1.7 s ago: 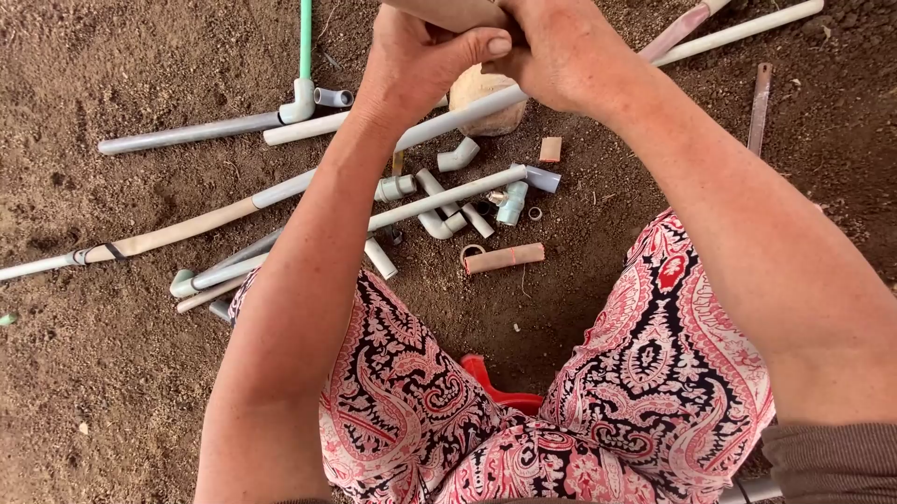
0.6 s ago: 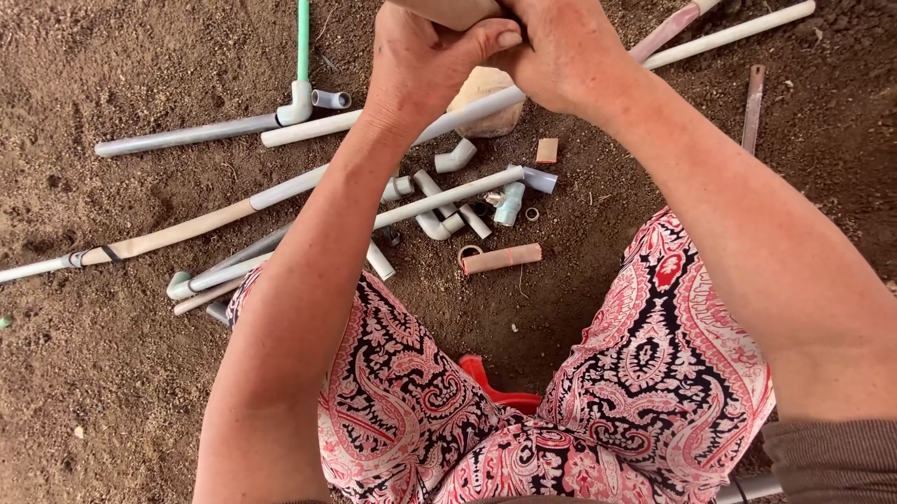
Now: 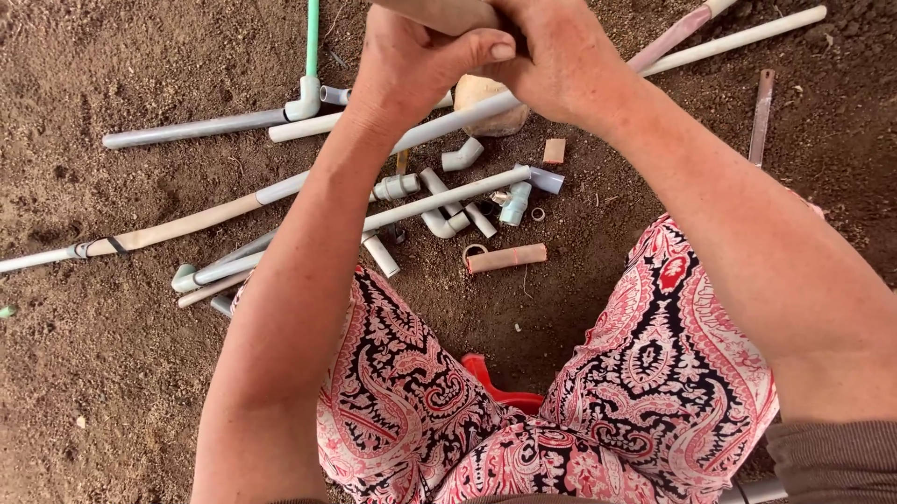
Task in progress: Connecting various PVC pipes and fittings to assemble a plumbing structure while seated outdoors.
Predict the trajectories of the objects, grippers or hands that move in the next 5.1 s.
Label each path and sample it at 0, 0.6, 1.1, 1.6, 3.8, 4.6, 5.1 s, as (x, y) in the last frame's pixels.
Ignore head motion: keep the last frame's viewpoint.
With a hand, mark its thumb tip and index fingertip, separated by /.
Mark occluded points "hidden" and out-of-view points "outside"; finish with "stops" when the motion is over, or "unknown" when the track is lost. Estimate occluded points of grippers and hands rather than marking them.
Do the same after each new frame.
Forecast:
tan and pink flexible hose: (451, 14) (460, 17) (469, 3) (470, 11) hidden (669, 14) (505, 16)
left hand: (511, 44)/(495, 33) (519, 42)/(505, 37) (526, 16)/(504, 18) (533, 10)/(494, 21) unknown
right hand: (473, 53)/(481, 30) (482, 49)/(494, 36) (488, 30)/(495, 13) (510, 31)/(482, 43) unknown

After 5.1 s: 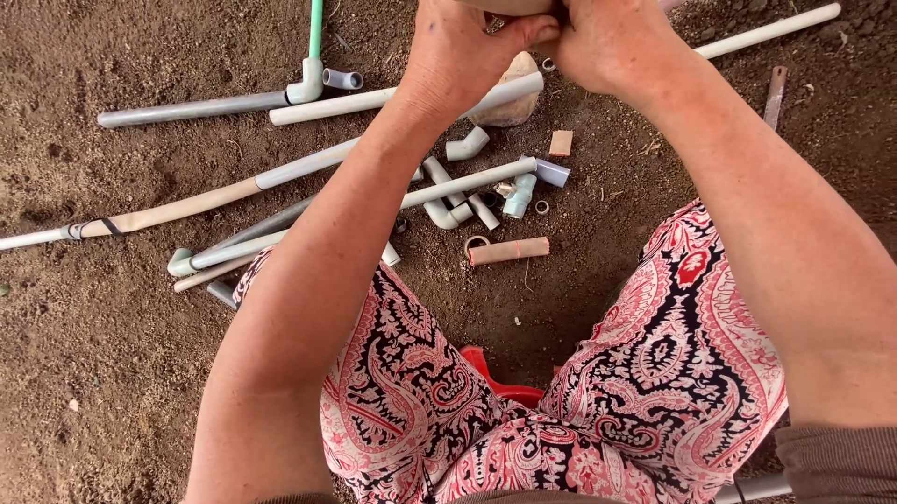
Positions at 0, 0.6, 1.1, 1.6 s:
tan and pink flexible hose: (516, 6) (518, 10) (516, 18) (524, 29)
right hand: (536, 31)/(559, 31) (518, 49)/(536, 27) (536, 57)/(542, 35) (531, 81)/(547, 56)

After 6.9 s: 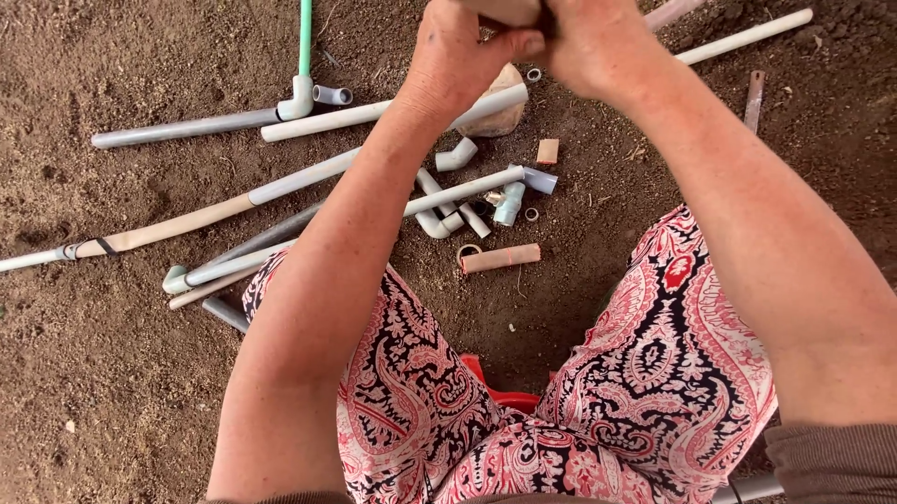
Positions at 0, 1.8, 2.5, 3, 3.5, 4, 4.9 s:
left hand: (542, 52)/(511, 14) (558, 37)/(530, 11) (559, 38)/(536, 39) (560, 30)/(532, 21) (550, 44)/(518, 37) (551, 48)/(520, 34) (559, 31)/(537, 23)
right hand: (523, 49)/(535, 17) (537, 48)/(543, 8) (509, 62)/(530, 33) (516, 46)/(525, 15) (513, 53)/(524, 26) (523, 55)/(525, 21) (519, 40)/(522, 8)

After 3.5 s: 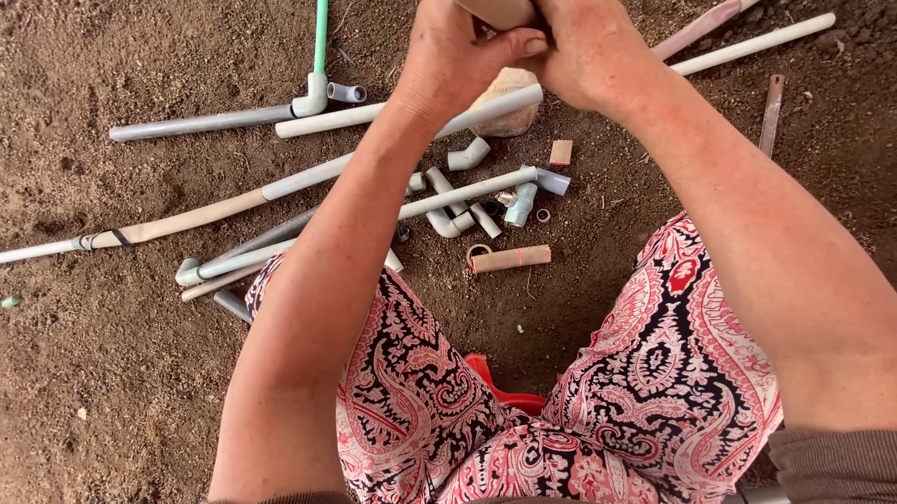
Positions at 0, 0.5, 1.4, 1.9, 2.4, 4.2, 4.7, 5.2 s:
tan and pink flexible hose: (502, 11) (501, 13) (507, 12) (496, 11) (503, 13) (712, 18) (698, 26) (510, 13)
left hand: (548, 41)/(515, 35) (549, 45)/(517, 32) (555, 28)/(533, 21) (550, 34)/(517, 16) (552, 30)/(511, 2) outside/(492, 14) (541, 15)/(519, 3) (549, 25)/(520, 5)
right hand: (512, 51)/(524, 23) (523, 53)/(524, 19) (518, 38)/(520, 5) (502, 50)/(510, 17) (500, 52)/(516, 15) (550, 26)/(546, 30) (516, 37)/(523, 16) (526, 33)/(525, 12)

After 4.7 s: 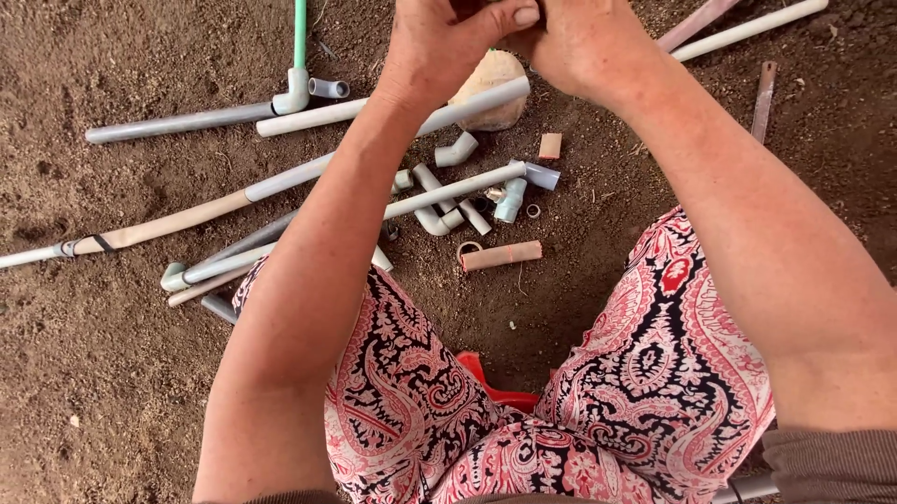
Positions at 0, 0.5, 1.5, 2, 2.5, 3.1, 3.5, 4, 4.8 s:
tan and pink flexible hose: (694, 22) (502, 7) (550, 12) (571, 16) (595, 22) outside outside outside outside
right hand: (508, 32)/(516, 10) (519, 28)/(517, 6) (541, 43)/(572, 50) unknown

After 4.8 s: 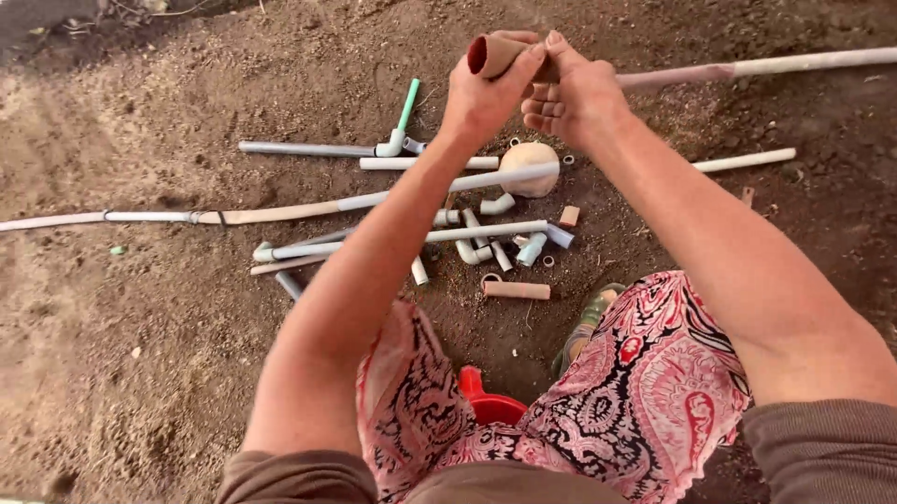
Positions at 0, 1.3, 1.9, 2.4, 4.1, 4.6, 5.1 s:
tan and pink flexible hose: (540, 63) (592, 131) (604, 121) (562, 140) (646, 151) (651, 149) (635, 160)
long gray pipe joined to beige hose: (341, 204) (341, 204) (298, 195) (300, 205) stops
long white pipe with pale green elbow: (432, 235) (432, 235) (432, 235) (432, 235) (432, 235) (432, 235) (418, 212)
left hand: (537, 54)/(536, 46) (415, 193)/(431, 179) (365, 210)/(375, 202) (490, 203)/(483, 194) (526, 179)/(544, 169) (493, 204)/(487, 200) (478, 217)/(492, 204)
right hand: (549, 31)/(531, 72) (576, 175)/(584, 177) (590, 166)/(616, 144) (526, 172)/(538, 176) unknown

